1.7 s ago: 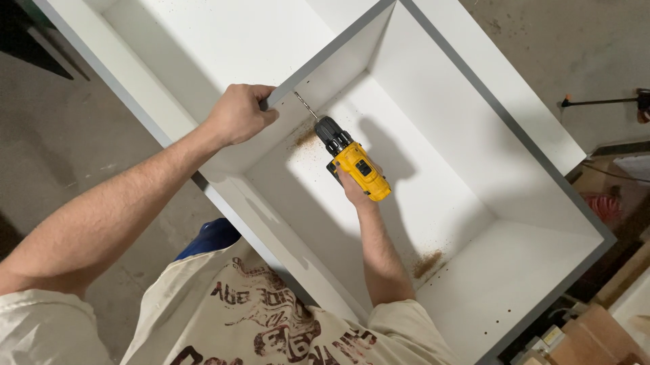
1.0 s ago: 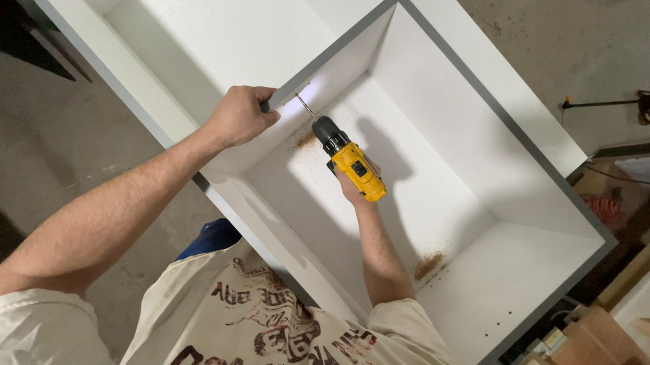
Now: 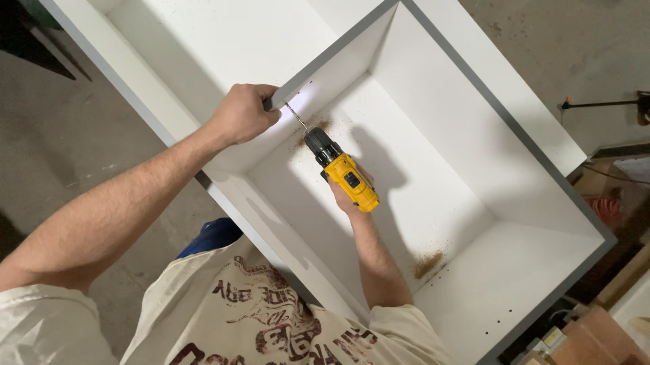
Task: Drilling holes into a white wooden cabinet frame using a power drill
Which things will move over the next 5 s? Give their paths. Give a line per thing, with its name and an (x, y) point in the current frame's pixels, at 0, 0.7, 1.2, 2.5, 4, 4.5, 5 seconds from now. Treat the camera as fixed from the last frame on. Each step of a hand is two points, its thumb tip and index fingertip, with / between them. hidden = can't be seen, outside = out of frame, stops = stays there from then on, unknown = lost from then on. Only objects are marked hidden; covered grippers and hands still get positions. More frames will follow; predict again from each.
yellow and black cordless drill: (341, 171) (364, 172) (453, 168) (436, 246) (428, 255) (421, 242) (416, 262)
left hand: (272, 116)/(276, 100) (272, 112)/(274, 98) (263, 118)/(246, 106) (428, 262)/(418, 250) (423, 269)/(426, 261) (413, 255)/(413, 249) (409, 275)/(406, 268)
right hand: (342, 165)/(345, 156) (359, 167)/(362, 158) (424, 156)/(416, 162) (452, 341)/(450, 360) stops

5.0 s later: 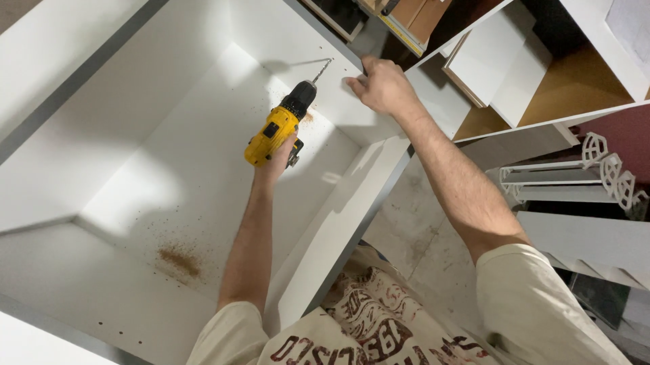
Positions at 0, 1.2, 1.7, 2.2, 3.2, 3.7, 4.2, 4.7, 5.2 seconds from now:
yellow and black cordless drill: (280, 125) (286, 121) (284, 123) (292, 134) (297, 132) (287, 139) (177, 79) (194, 79) (275, 118)
left hand: (295, 132)/(289, 134) (301, 130)/(292, 123) (299, 133)/(291, 127) (302, 141)/(292, 142) (305, 140)/(298, 142) (287, 138)/(286, 140) (218, 84)/(214, 122) (243, 90)/(235, 103) (345, 179)/(267, 158)
right hand: (347, 81)/(368, 85) (351, 80)/(371, 84) (351, 80)/(371, 83) (347, 78)/(368, 82) (349, 79)/(368, 82) (349, 79)/(368, 83) (321, 58)/(333, 40) (336, 101)/(332, 97) (288, 149)/(299, 148)

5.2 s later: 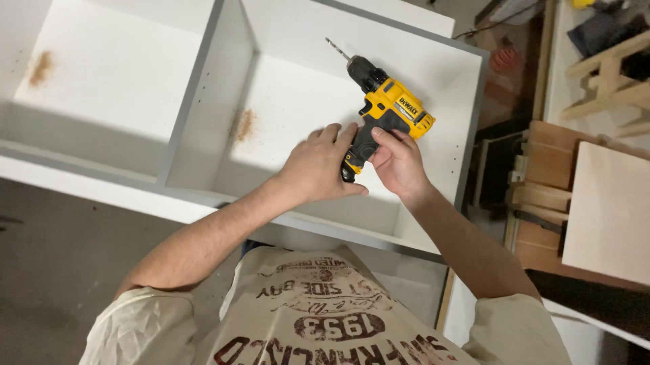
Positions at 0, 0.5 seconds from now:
yellow and black cordless drill: (384, 109) (319, 148)
left hand: (362, 189)/(352, 126) (342, 173)/(326, 152)
right hand: (368, 125)/(372, 131) (326, 170)/(318, 143)

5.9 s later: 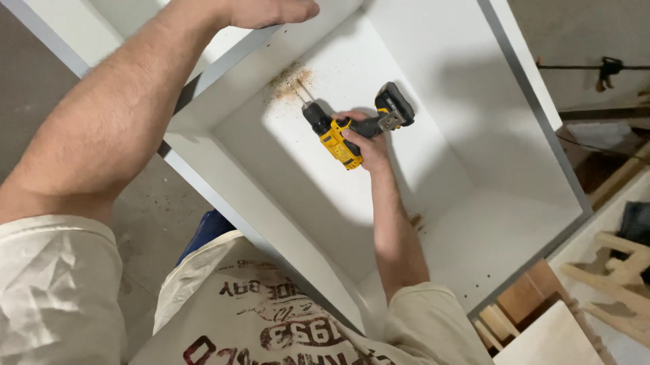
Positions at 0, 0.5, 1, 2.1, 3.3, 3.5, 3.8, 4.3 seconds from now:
yellow and black cordless drill: (350, 129) (405, 149) (411, 175) (415, 193) (416, 191) (414, 186) (407, 194) (406, 196)
right hand: (337, 131)/(339, 114) (379, 142)/(390, 132) (456, 248)/(473, 250) (454, 286)/(445, 317) (454, 287)/(445, 319) (455, 285)/(445, 318) stops

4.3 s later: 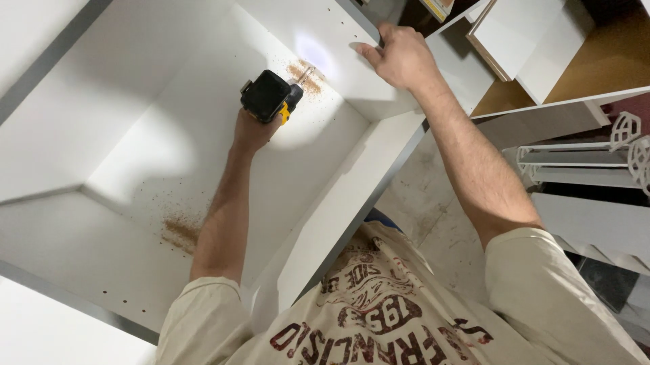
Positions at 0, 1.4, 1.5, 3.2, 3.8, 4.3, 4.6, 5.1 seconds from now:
yellow and black cordless drill: (271, 98) (281, 107) (282, 107) hidden (26, 347) (92, 312) (96, 307) (93, 305)
left hand: (276, 116)/(263, 86) (284, 121)/(286, 105) (284, 122)/(287, 107) unknown
right hand: (356, 45)/(389, 54) (357, 45)/(388, 54) (356, 45)/(388, 54) (365, 40)/(391, 23) outside/(179, 335) (186, 333)/(213, 317) (188, 325)/(215, 334) (190, 323)/(217, 334)

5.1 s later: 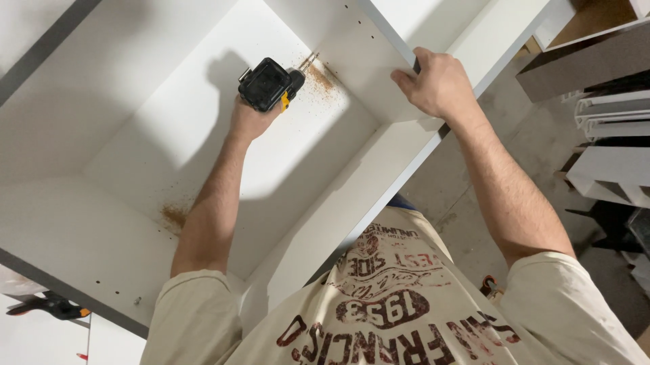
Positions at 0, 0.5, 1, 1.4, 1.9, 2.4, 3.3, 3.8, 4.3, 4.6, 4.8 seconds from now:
yellow and black cordless drill: (270, 86) (270, 85) (269, 85) (267, 85) (261, 90) (275, 92) (278, 92) (282, 106) (287, 105) stops
left hand: (278, 100)/(274, 86) (279, 101)/(273, 87) (278, 101)/(274, 88) (277, 100)/(271, 83) (273, 102)/(269, 85) (283, 107)/(279, 90) (285, 105)/(283, 88) (292, 119)/(290, 105) (296, 118)/(293, 102) stops

